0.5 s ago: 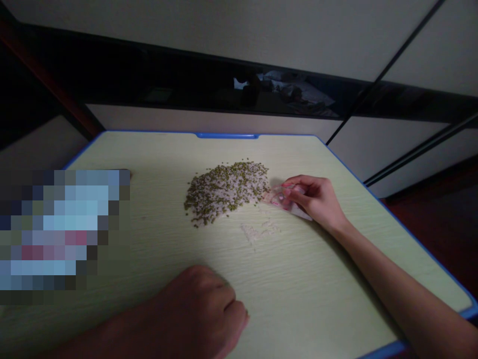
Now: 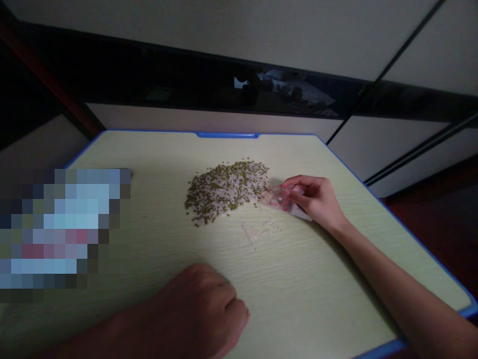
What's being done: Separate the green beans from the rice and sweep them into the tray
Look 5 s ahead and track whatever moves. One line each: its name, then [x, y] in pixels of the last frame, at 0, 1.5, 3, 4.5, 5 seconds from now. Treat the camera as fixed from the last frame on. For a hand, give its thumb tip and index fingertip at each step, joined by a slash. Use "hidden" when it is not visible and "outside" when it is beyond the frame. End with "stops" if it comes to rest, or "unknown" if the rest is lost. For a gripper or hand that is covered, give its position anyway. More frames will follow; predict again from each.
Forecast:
clear pink plastic protractor: [283, 200] [280, 204] [280, 203] [276, 193] [277, 193]
left hand: [234, 310]/[221, 334] [236, 310]/[221, 332] [236, 311]/[221, 334] [239, 312]/[223, 324] [236, 308]/[222, 330]

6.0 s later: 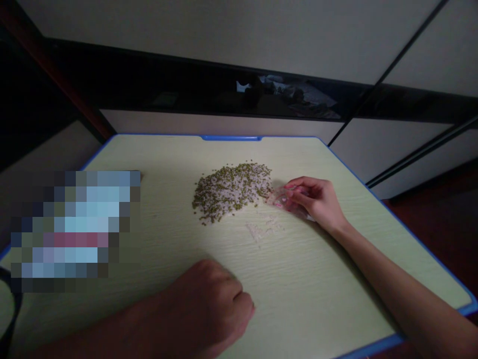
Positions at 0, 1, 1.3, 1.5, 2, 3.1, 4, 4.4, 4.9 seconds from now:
clear pink plastic protractor: [286, 200] [280, 199] [276, 204] [279, 198] [278, 197] [280, 193] [283, 191] [281, 193] [278, 193]
right hand: [286, 194]/[286, 192] [279, 193]/[278, 193] [277, 198]/[275, 196] [280, 195]/[279, 193] [279, 192]/[279, 191] [283, 192]/[283, 188] [285, 188]/[286, 186] [283, 190]/[284, 187] [280, 192]/[281, 189]

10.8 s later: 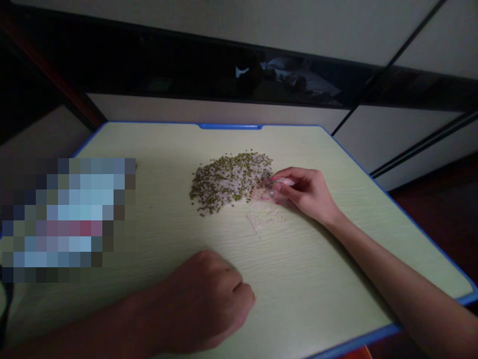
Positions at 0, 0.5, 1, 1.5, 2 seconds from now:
clear pink plastic protractor: [270, 190] [268, 192] [261, 198] [253, 210] [248, 223]
right hand: [273, 186]/[270, 184] [270, 188]/[267, 186] [265, 193]/[261, 191] [257, 205]/[252, 200] [254, 217]/[250, 213]

